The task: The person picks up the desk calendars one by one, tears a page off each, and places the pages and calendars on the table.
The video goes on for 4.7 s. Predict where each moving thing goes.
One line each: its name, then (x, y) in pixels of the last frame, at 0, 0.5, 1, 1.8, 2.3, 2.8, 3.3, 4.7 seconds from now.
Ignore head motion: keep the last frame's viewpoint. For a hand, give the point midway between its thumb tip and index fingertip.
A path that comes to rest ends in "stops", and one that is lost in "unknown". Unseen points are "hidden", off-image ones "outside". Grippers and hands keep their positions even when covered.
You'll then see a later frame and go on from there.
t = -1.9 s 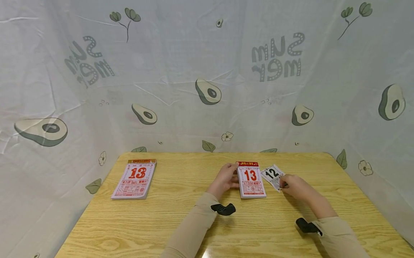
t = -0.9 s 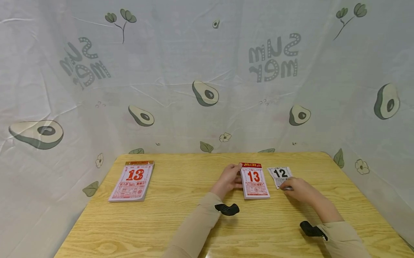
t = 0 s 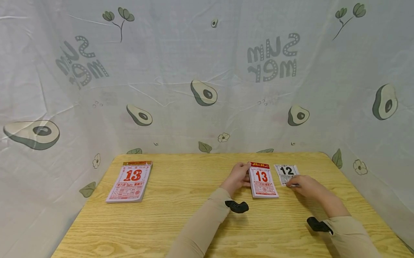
left hand: (254, 165) (254, 165) (257, 168) (263, 180) (264, 178) (264, 178) (259, 177) (204, 171)
right hand: (292, 188) (293, 188) (293, 187) (290, 183) (290, 183) (291, 184) (290, 182) (253, 179)

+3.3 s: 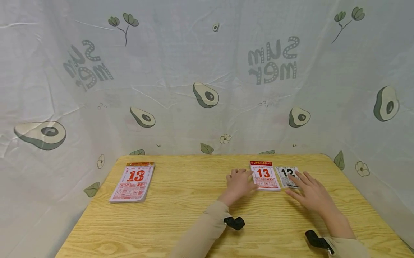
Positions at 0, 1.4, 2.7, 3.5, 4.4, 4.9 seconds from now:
left hand: (260, 178) (205, 172) (146, 166) (124, 175) (115, 178) (113, 182)
right hand: (291, 183) (255, 180) (201, 179) (173, 180) (163, 180) (165, 181)

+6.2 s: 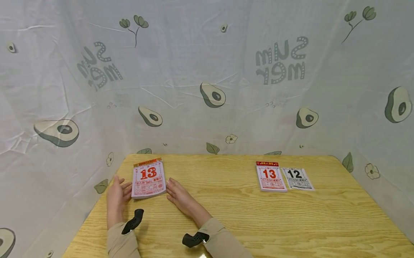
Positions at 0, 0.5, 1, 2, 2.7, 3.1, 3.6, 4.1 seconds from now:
large tear-off calendar with gold binding: (149, 178) (149, 177) (149, 179) (146, 175) (149, 174) (154, 172) (162, 170) (169, 170)
left hand: (123, 177) (134, 182) (136, 183) (132, 178) (134, 176) (141, 175) (148, 172) (155, 170)

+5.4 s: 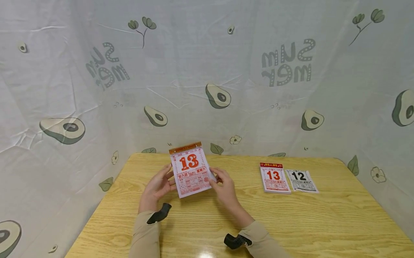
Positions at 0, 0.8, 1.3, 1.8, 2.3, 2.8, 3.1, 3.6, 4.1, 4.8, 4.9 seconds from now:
large tear-off calendar with gold binding: (191, 170) (205, 172) (215, 174) (222, 177) (224, 176) (226, 174) (227, 175) stops
left hand: (177, 163) (192, 166) (201, 168) (209, 170) (212, 169) (213, 168) (213, 168) stops
right hand: (213, 174) (228, 177) (238, 181) (246, 175) (229, 191) (225, 199) (226, 198) (227, 198) (228, 196) stops

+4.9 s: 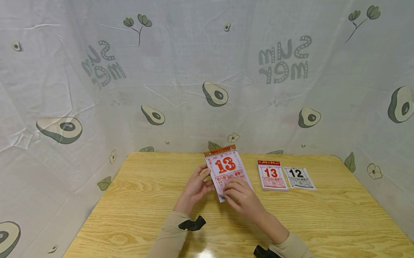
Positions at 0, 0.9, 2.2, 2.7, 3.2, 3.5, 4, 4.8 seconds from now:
large tear-off calendar with gold binding: (228, 173) (230, 175) (227, 179) (227, 178) (229, 178) (230, 179) (231, 181) (234, 184)
left hand: (214, 167) (218, 169) (217, 168) (215, 165) (215, 165) (215, 166) (218, 168) (222, 170)
right hand: (228, 195) (232, 180) (225, 155) (226, 146) (226, 135) (228, 129) (231, 123) (231, 123)

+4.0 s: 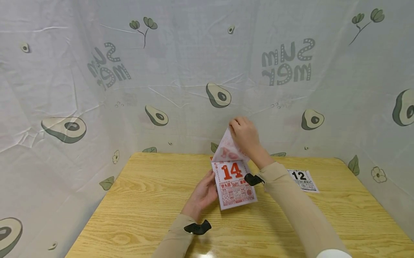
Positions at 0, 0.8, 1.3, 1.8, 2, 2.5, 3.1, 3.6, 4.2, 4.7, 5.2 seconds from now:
right hand: (234, 124) (234, 124) (233, 124) (233, 125) (234, 126) (236, 130) (235, 141) (243, 136) (241, 133) (239, 135) (234, 151)

